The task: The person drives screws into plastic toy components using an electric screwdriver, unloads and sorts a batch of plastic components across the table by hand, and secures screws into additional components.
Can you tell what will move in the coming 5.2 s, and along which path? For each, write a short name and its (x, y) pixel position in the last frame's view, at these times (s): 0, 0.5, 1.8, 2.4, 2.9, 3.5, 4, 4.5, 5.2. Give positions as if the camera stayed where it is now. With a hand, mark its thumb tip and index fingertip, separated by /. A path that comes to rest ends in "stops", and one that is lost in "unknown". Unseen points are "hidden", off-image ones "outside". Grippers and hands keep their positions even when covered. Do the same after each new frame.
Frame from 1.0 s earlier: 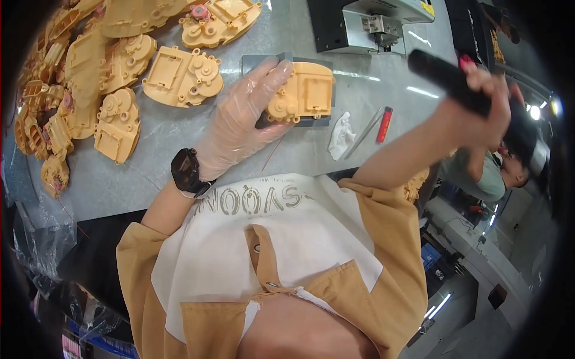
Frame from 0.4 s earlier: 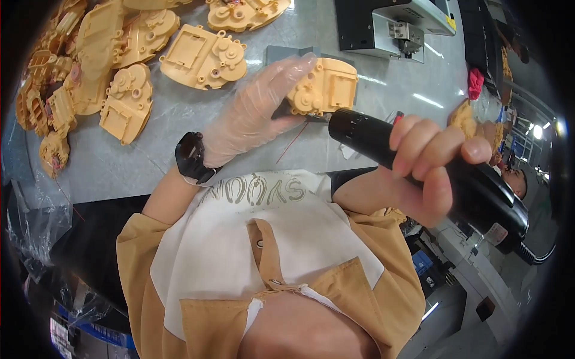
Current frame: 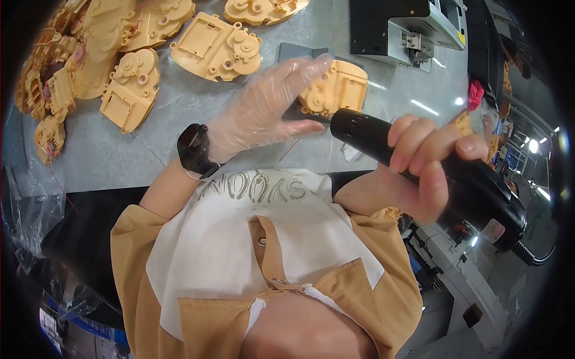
black electric screwdriver: (438, 168) (430, 162) (480, 164) (491, 155) (478, 112) (452, 66) (445, 58) (435, 68) (435, 67)
left hand: (308, 121)/(327, 63) (303, 119)/(325, 63) (307, 123)/(325, 71) (320, 120)/(331, 60) (314, 118)/(313, 48) (313, 113)/(310, 41) (313, 113)/(310, 45) (310, 119)/(313, 49) (311, 121)/(314, 50)
right hand: (434, 172)/(480, 141) (411, 159)/(465, 138) (502, 167)/(517, 157) (496, 139)/(513, 126) (469, 83)/(491, 52) (452, 62)/(479, 27) (433, 39)/(455, 13) (433, 60)/(459, 5) (421, 67)/(450, 28)

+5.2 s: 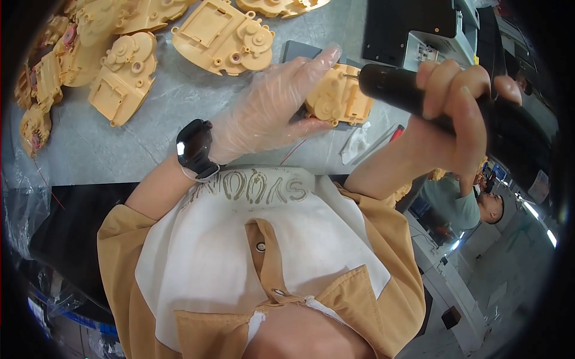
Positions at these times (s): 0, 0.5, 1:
right hand: (452, 104)/(492, 77) (464, 113)/(503, 77) (451, 92)/(489, 74)

